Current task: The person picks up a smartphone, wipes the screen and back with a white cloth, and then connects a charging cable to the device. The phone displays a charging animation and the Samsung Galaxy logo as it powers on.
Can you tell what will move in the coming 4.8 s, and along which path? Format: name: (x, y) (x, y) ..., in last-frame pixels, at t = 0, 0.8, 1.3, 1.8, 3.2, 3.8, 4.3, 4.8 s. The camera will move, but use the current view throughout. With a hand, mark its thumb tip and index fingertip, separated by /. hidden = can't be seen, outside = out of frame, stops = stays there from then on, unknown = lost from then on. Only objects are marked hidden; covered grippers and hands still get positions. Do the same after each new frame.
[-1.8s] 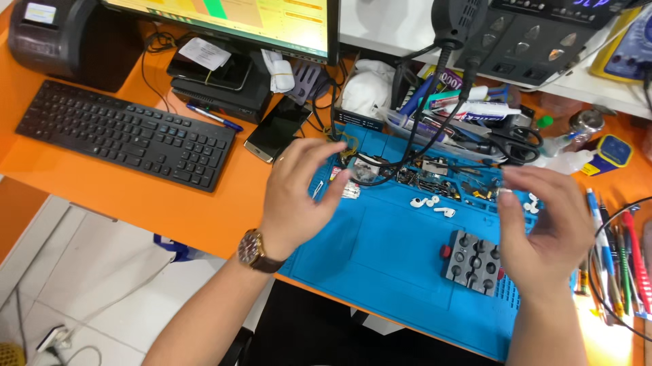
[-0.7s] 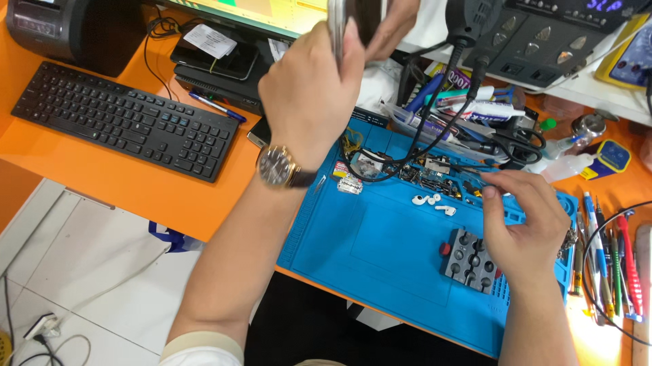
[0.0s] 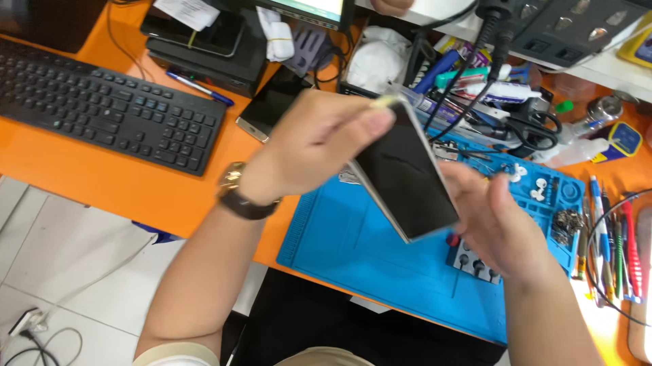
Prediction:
silver foldable smartphone: (403, 170) (431, 180) (435, 184) (418, 153) (430, 157) (431, 153) (443, 155) (436, 153)
left hand: (381, 125)/(358, 157) (416, 149)/(430, 144) (418, 159)/(432, 152) (405, 146)/(414, 106) (359, 149)/(384, 149) (359, 137)/(396, 138) (373, 138)/(401, 162) (371, 130)/(361, 158)
right hand: (499, 181)/(421, 173) (454, 179)/(400, 179) (459, 187)/(398, 186) (437, 205)/(426, 157) (496, 178)/(456, 148) (483, 181)/(500, 152) (502, 198)/(513, 178) (632, 260)/(619, 261)

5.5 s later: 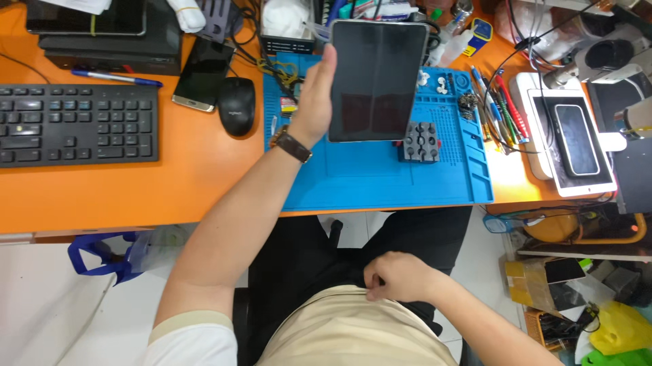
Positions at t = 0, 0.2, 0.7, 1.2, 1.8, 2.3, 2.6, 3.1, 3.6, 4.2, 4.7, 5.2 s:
silver foldable smartphone: (374, 80) (373, 78) (372, 74) (340, 45) (350, 63) (337, 51) (322, 53) (350, 66) (344, 85) (348, 86) (350, 76) (372, 84)
left hand: (327, 58)/(333, 58) (324, 57)/(332, 54) (327, 50)/(345, 48) (264, 45)/(299, 44) (298, 57)/(310, 46) (333, 52)/(310, 15) (343, 55)/(293, 31) (327, 53)/(330, 33) (302, 67)/(348, 60) (314, 70)/(360, 72) (321, 43)/(354, 25) (358, 58)/(390, 44)
right hand: (370, 303)/(376, 297) (367, 263)/(373, 272) (410, 191)/(403, 187) (389, 61)/(398, 35) (372, 87)/(367, 70) (357, 107)/(338, 90) (347, 111)/(326, 87) (373, 81)/(336, 72) (352, 119)/(345, 79) (356, 119)/(342, 88) (356, 115)/(334, 104) (391, 101)/(404, 29)

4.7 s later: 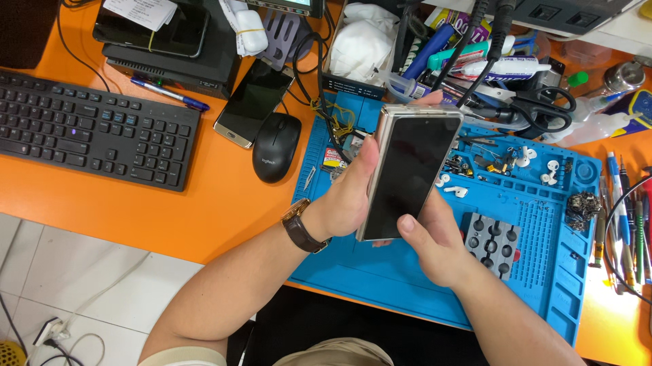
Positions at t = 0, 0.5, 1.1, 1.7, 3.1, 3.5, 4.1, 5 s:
silver foldable smartphone: (407, 173) (427, 209) (385, 149) (248, 190) (264, 256) (281, 254) (283, 257) (331, 260)
white cleaning cloth: hidden hidden hidden hidden hidden hidden (325, 209) (295, 352)
left hand: (369, 145)/(435, 105) (413, 183)/(477, 150) (341, 125)/(400, 87) (185, 174)/(241, 109) (213, 232)/(273, 183) (229, 226)/(311, 213) (228, 234)/(304, 189) (266, 234)/(355, 222)
right hand: (400, 225)/(384, 184) (445, 250)/(501, 155) (340, 304)/(356, 193) (343, 165)/(336, 135) (399, 23)/(389, 42) (440, 26)/(418, 33) (344, 196)/(344, 201) (306, 347)/(311, 356)

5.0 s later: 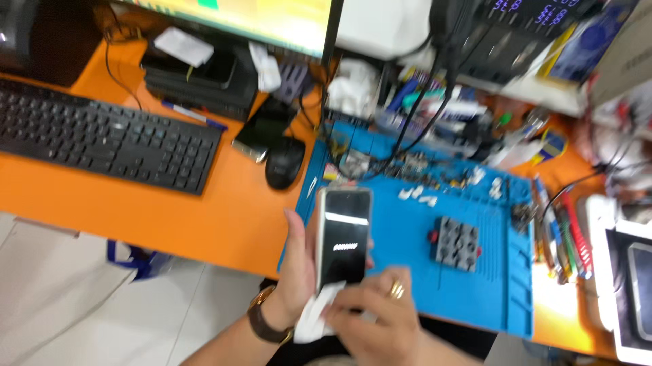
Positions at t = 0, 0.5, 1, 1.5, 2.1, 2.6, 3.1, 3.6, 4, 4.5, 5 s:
silver foldable smartphone: (343, 242) (331, 252) (336, 260) (354, 267) (350, 247) (353, 243) (329, 228) (373, 226) (369, 230) (347, 250) (354, 264)
white cleaning cloth: (318, 313) (317, 313) (342, 279) (360, 246) (364, 243) (366, 246) (379, 245) (398, 238) (390, 237) (351, 257) (364, 273)
left hand: (293, 218)/(360, 214) (300, 225)/(357, 248) (310, 227)/(359, 223) (334, 235)/(368, 228) (323, 213)/(367, 199) (333, 212)/(367, 198) (298, 199)/(345, 203) (359, 206)/(362, 185) (390, 283)/(371, 191) (331, 260)/(376, 226) (325, 277)/(382, 227)
right hand: (328, 307)/(331, 317) (340, 307)/(331, 312) (362, 279)/(358, 297) (369, 254)/(372, 268) (380, 244)/(380, 262) (378, 245)/(376, 259) (388, 255)/(386, 261) (397, 250)/(402, 246) (385, 248)/(396, 238) (355, 270)/(350, 276) (360, 281)/(370, 292)

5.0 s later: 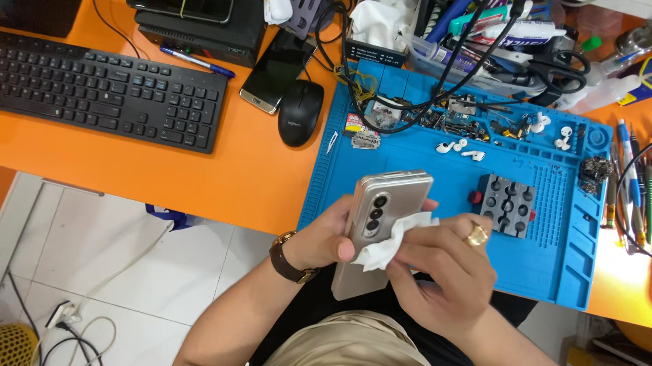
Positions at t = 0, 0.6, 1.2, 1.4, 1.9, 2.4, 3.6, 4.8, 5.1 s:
silver foldable smartphone: (380, 234) (408, 265) (411, 316) (416, 317) (413, 320) (419, 324) (420, 310) (381, 189) (373, 166)
white cleaning cloth: (392, 242) (413, 272) (494, 287) (498, 294) (507, 297) (517, 309) (501, 282) hidden hidden
left hand: (343, 252)/(417, 187) (364, 303)/(423, 260) (369, 335)/(461, 293) (368, 334)/(443, 296) (375, 336)/(469, 295) (374, 355)/(460, 324) (385, 306)/(457, 284) unknown
right hand: (387, 251)/(399, 264) (422, 273)/(448, 237) (497, 260)/(493, 250) (505, 281)/(500, 259) (510, 272)/(505, 278) (514, 302)/(515, 259) (504, 267)/(512, 271) unknown

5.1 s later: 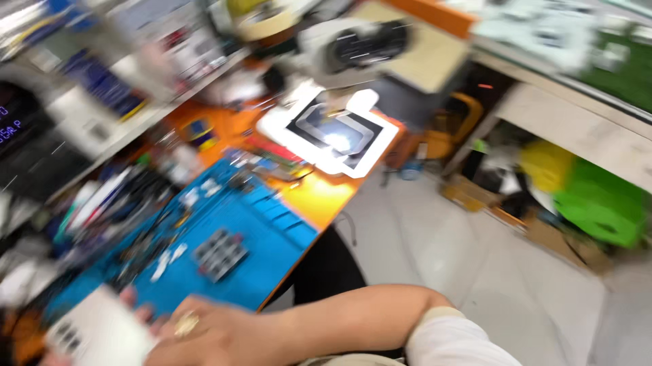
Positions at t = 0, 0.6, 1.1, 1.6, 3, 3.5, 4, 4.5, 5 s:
silver foldable smartphone: (100, 330) (127, 342) (19, 319) (64, 269) (101, 254) stops
white cleaning cloth: hidden (120, 290) (161, 243) (175, 215) stops
left hand: outside/(127, 313) (107, 337)/(149, 315) outside/(37, 263) (64, 271)/(55, 253) (55, 272)/(74, 232) (52, 271)/(65, 230) (49, 272)/(62, 230) (49, 272)/(61, 231) (44, 276)/(59, 232)
right hand: outside (107, 293)/(113, 288) (148, 241)/(156, 238) (82, 280)/(93, 260) (118, 242)/(89, 284) (123, 242)/(90, 287) (123, 243)/(91, 287) (126, 242)/(92, 280) (126, 242)/(94, 285)

